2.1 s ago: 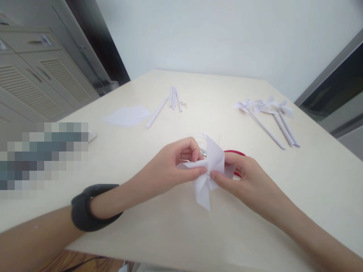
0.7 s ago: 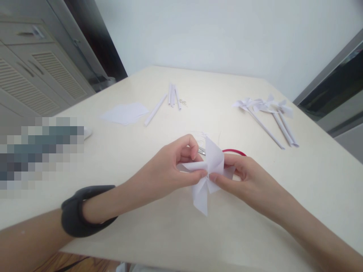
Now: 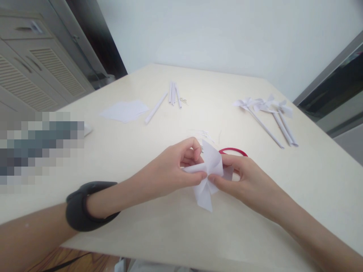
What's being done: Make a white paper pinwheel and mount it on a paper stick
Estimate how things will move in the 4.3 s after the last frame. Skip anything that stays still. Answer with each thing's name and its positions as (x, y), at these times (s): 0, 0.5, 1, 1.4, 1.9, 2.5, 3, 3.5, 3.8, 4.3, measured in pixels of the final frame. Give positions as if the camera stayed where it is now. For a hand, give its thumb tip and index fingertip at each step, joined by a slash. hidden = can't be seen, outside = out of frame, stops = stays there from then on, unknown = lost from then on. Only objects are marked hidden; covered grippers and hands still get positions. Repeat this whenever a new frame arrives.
white paper pinwheel head: (208, 174) (206, 192) (202, 160) (189, 134) (181, 125) (179, 123) (196, 147) (199, 162) stops
thin wooden toothpick: hidden hidden hidden hidden hidden (190, 101) (213, 133) hidden hidden hidden
left hand: (204, 173)/(198, 164) (201, 188)/(203, 179) (200, 158)/(198, 150) (185, 130)/(186, 127) (180, 122)/(184, 123) (176, 119)/(184, 121) (193, 144)/(195, 149) (198, 160)/(203, 164) (198, 158)/(200, 164) (195, 161)/(202, 167)
right hand: (213, 176)/(212, 182) (219, 160)/(221, 169) (228, 144)/(226, 152) (226, 134)/(224, 133) (189, 99)/(190, 98) (189, 96)/(192, 95) (225, 133)/(219, 135) (212, 160)/(202, 162) (216, 161)/(207, 168) (213, 164)/(209, 175)

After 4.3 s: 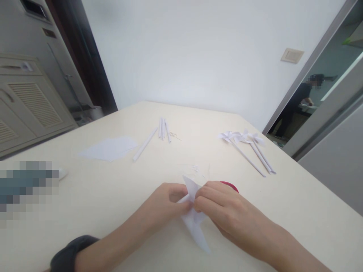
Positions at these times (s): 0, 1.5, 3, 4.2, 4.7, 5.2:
white paper pinwheel head: (193, 208) (193, 209) (194, 205) (196, 203) (192, 185) (198, 191)
left hand: (190, 205)/(198, 211) (193, 205)/(193, 211) (196, 207)/(190, 213) (199, 202)/(191, 210) (190, 182)/(193, 171) (192, 192)/(195, 187)
right hand: (208, 207)/(206, 221) (198, 209)/(196, 219) (196, 204)/(204, 209) (197, 200)/(209, 207) (206, 191)/(205, 174) (196, 207)/(196, 192)

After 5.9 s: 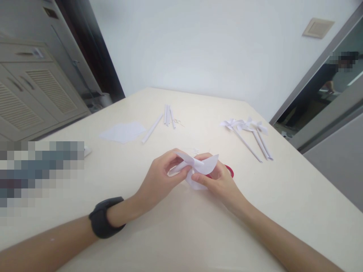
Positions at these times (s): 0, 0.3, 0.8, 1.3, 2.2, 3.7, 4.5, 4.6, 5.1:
left hand: (188, 166)/(192, 164) (188, 168)/(192, 165) (190, 168)/(192, 167) (191, 167)/(192, 167) (132, 127)/(123, 114) (123, 127)/(108, 117) (143, 140)/(142, 135) (143, 140)/(142, 136) (158, 146)/(160, 139)

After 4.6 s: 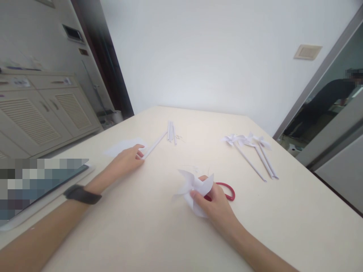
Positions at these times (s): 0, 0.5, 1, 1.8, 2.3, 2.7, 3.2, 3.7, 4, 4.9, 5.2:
white paper pinwheel head: (193, 190) (194, 192) (192, 193) (191, 193) (194, 191) (193, 191) (190, 196) (196, 194) (225, 165) (211, 181) (212, 182)
rolled white paper stick: hidden hidden hidden (163, 142) (153, 151) (153, 163) (172, 169) (174, 189) (175, 208) (173, 215) (177, 219)
rolled white paper stick: (155, 146) (157, 146) hidden hidden (141, 161) stops
left hand: (145, 157)/(145, 153) (159, 164)/(162, 156) (164, 152)/(166, 145) (162, 145)/(161, 140) (154, 153)/(153, 150) (154, 163)/(154, 166) (170, 179)/(173, 176) unknown
right hand: (193, 192)/(194, 193) (193, 193)/(193, 193) (192, 193)/(192, 193) (192, 196)/(192, 194) (194, 195)/(193, 191) (194, 195)/(193, 194) (191, 198)/(191, 199) (194, 197)/(195, 195) (221, 167)/(221, 167) (211, 183)/(207, 178) (211, 185)/(207, 179)

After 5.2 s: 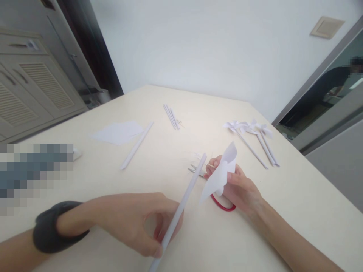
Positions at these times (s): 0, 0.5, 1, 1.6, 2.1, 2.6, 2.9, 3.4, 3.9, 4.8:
white paper pinwheel head: (223, 172) (222, 172) (221, 172) (222, 171) (222, 170) (221, 170) (217, 170) (216, 171) (215, 173) (219, 175)
left hand: outside/(167, 243) (159, 267)/(167, 249) (154, 265)/(166, 249) (157, 263)/(168, 245) (157, 261)/(169, 244) (157, 260)/(171, 245) (157, 259)/(172, 246) (154, 260)/(168, 249) (157, 266)/(168, 248) outside/(169, 246)
right hand: (223, 175)/(217, 168) (224, 176)/(216, 169) (222, 174)/(213, 169) (222, 173)/(214, 170) (224, 173)/(216, 169) (222, 173)/(215, 170) (219, 174)/(211, 165) (217, 175)/(207, 162) (216, 178)/(203, 165) (224, 178)/(202, 164)

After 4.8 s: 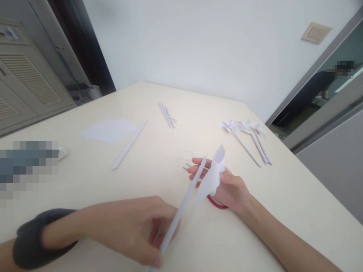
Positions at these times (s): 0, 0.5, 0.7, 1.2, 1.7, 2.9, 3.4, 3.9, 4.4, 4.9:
white paper pinwheel head: (214, 173) (226, 183) (220, 181) (218, 172) (218, 176) (216, 178) (213, 167) (214, 156) (221, 152) (213, 153)
rolled white paper stick: (181, 212) (190, 219) (186, 215) (187, 214) (187, 214) (188, 218) (188, 215) (186, 206) (170, 196) (169, 189)
thin wooden toothpick: (206, 168) (215, 176) (210, 173) (210, 170) (210, 171) hidden hidden hidden hidden hidden
left hand: outside/(162, 247) outside outside outside/(162, 270) outside/(163, 270) outside outside/(169, 268) (175, 243)/(192, 224) (182, 202)/(184, 200) (181, 185)/(183, 196)
right hand: (219, 176)/(197, 163) (229, 180)/(199, 170) (225, 183)/(197, 167) (223, 173)/(200, 167) (223, 177)/(197, 167) (217, 179)/(200, 169) (210, 174)/(203, 173) (218, 156)/(204, 155) (225, 159)/(213, 151) (220, 157)/(215, 158)

